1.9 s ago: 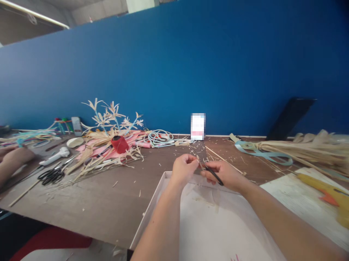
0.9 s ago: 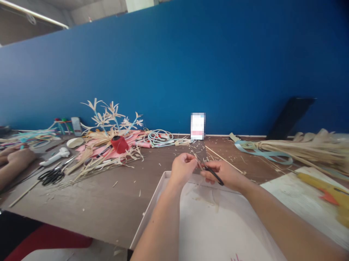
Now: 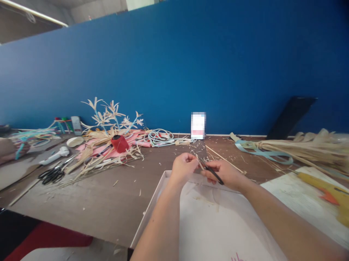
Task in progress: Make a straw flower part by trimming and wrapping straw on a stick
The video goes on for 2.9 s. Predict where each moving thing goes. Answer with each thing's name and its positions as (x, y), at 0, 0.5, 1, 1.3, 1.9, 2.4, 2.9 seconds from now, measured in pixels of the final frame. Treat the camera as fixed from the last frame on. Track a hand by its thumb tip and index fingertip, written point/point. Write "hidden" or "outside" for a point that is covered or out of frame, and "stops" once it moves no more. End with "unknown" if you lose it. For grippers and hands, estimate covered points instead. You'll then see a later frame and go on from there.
black-handled scissors: (209, 170) (210, 169) (211, 164) (214, 163) (212, 163) (213, 162) (217, 157)
short pale straw strip: (199, 162) (199, 162) (197, 163) (188, 191) hidden hidden hidden
short pale straw strip: hidden hidden hidden hidden (207, 194) (208, 185) (202, 156)
left hand: (197, 161)/(196, 161) (196, 162)/(197, 162) (195, 162)/(195, 162) (187, 186)/(189, 187) (197, 198)/(204, 201) (206, 184)/(205, 183) (206, 153)/(204, 151)
right hand: (202, 174)/(203, 175) (203, 173)/(204, 176) (202, 166)/(200, 162) (205, 161)/(203, 159) (204, 163)/(203, 161) (206, 161)/(204, 158) (212, 157)/(208, 153)

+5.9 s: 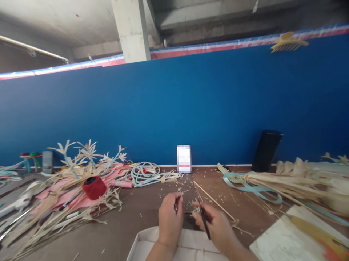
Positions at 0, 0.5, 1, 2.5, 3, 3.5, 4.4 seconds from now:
short pale straw strip: (181, 199) (184, 201) (185, 201) (187, 203) (188, 199) (193, 202) (194, 202)
left hand: (182, 198)/(183, 195) (183, 194)/(184, 195) (185, 194)/(185, 193) (186, 196)/(186, 196) (184, 195)/(182, 193) (189, 200)/(186, 199) (192, 203)/(190, 201)
right hand: (196, 212)/(193, 204) (193, 219)/(189, 209) (193, 219)/(189, 208) (194, 216)/(191, 209) (195, 212)/(195, 204) (196, 212)/(198, 211) (197, 210)/(200, 210)

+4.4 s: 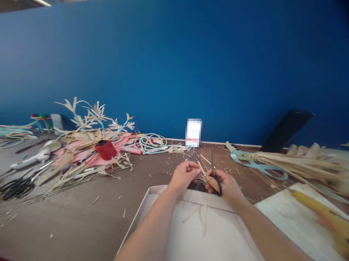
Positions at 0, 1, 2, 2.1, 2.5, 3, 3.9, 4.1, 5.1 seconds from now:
black-handled scissors: (214, 174) (208, 175) (206, 177) (206, 177) (206, 177) (233, 160) (235, 176) (236, 174) (243, 176)
short pale straw strip: (202, 170) (201, 171) (200, 171) (200, 171) (199, 171) (198, 170) (192, 163) (183, 159) (188, 162)
left hand: (202, 169)/(199, 168) (203, 172)/(200, 175) (200, 167)/(199, 173) (200, 167)/(199, 173) (199, 166)/(198, 172) (198, 168)/(197, 174) (190, 160)/(192, 164) (181, 157)/(184, 160) (186, 160)/(188, 163)
right hand: (206, 176)/(207, 176) (202, 181)/(205, 180) (203, 182)/(205, 181) (203, 181)/(205, 181) (202, 180)/(202, 179) (227, 169)/(231, 158) (231, 175)/(236, 173) (233, 174)/(243, 174) unknown

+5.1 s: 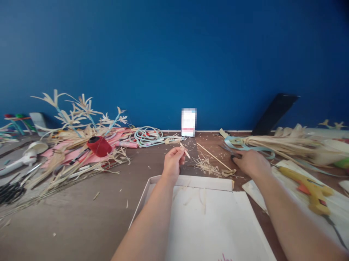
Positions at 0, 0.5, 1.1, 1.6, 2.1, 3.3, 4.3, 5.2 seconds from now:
black-handled scissors: (237, 158) (241, 159) (241, 159) (241, 159) (241, 159) (241, 159) (240, 158) (210, 158)
short pale straw strip: (185, 151) (187, 152) (190, 154) (191, 155) (194, 157) (200, 163) (191, 156) (184, 150)
thin pale straw strip: (205, 202) (205, 202) (205, 202) (203, 195) (212, 188) (205, 167) hidden hidden
left hand: (184, 149)/(186, 151) (186, 149)/(188, 152) (190, 150)/(191, 155) (191, 152)/(191, 156) (194, 154)/(194, 158) (199, 157)/(195, 163) (198, 157)/(195, 162) (184, 149)/(183, 151)

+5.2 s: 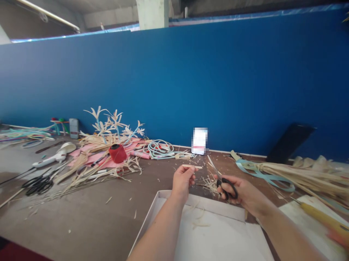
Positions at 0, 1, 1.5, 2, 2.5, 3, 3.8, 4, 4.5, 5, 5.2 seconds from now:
black-handled scissors: (221, 179) (218, 186) (219, 187) (219, 186) (221, 174) (224, 174) (221, 174) (215, 185) stops
short pale straw strip: (195, 167) (197, 169) (197, 169) (197, 169) (204, 173) (210, 180) (211, 183) (203, 180) stops
left hand: (195, 167)/(193, 168) (198, 169)/(195, 170) (198, 169)/(196, 170) (198, 169)/(196, 171) (206, 174)/(203, 174) (214, 180)/(211, 181) (213, 182)/(210, 184) (204, 172)/(202, 175) (200, 170)/(200, 173) stops
right hand: (221, 183)/(214, 176) (218, 188)/(210, 183) (219, 188)/(211, 183) (219, 189)/(211, 183) (218, 180)/(216, 171) (218, 180)/(218, 171) (216, 181)/(215, 171) (211, 187)/(208, 179) (211, 192)/(208, 183) stops

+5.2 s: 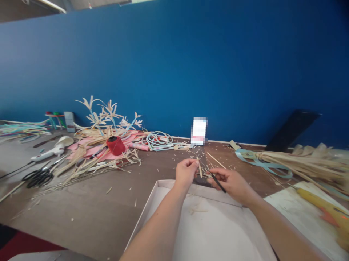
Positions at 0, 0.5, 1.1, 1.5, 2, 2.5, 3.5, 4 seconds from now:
black-handled scissors: (213, 175) (215, 168) (216, 168) (216, 171) (214, 176) (215, 176) (246, 174) (246, 174)
short pale straw strip: (200, 167) (203, 167) (203, 165) (199, 160) (196, 158) (196, 158) (200, 163) (200, 164)
left hand: (199, 160)/(199, 163) (202, 162)/(201, 162) (200, 161)/(198, 160) (196, 158)/(194, 157) (193, 156)/(191, 157) (194, 157)/(191, 157) (197, 160)/(195, 160) (198, 162)/(197, 162)
right hand: (208, 181)/(207, 173) (212, 171)/(210, 166) (211, 174)/(210, 167) (213, 175)/(210, 168) (212, 178)/(209, 173) (212, 179)/(209, 171) (242, 174)/(252, 180) (240, 175)/(252, 180)

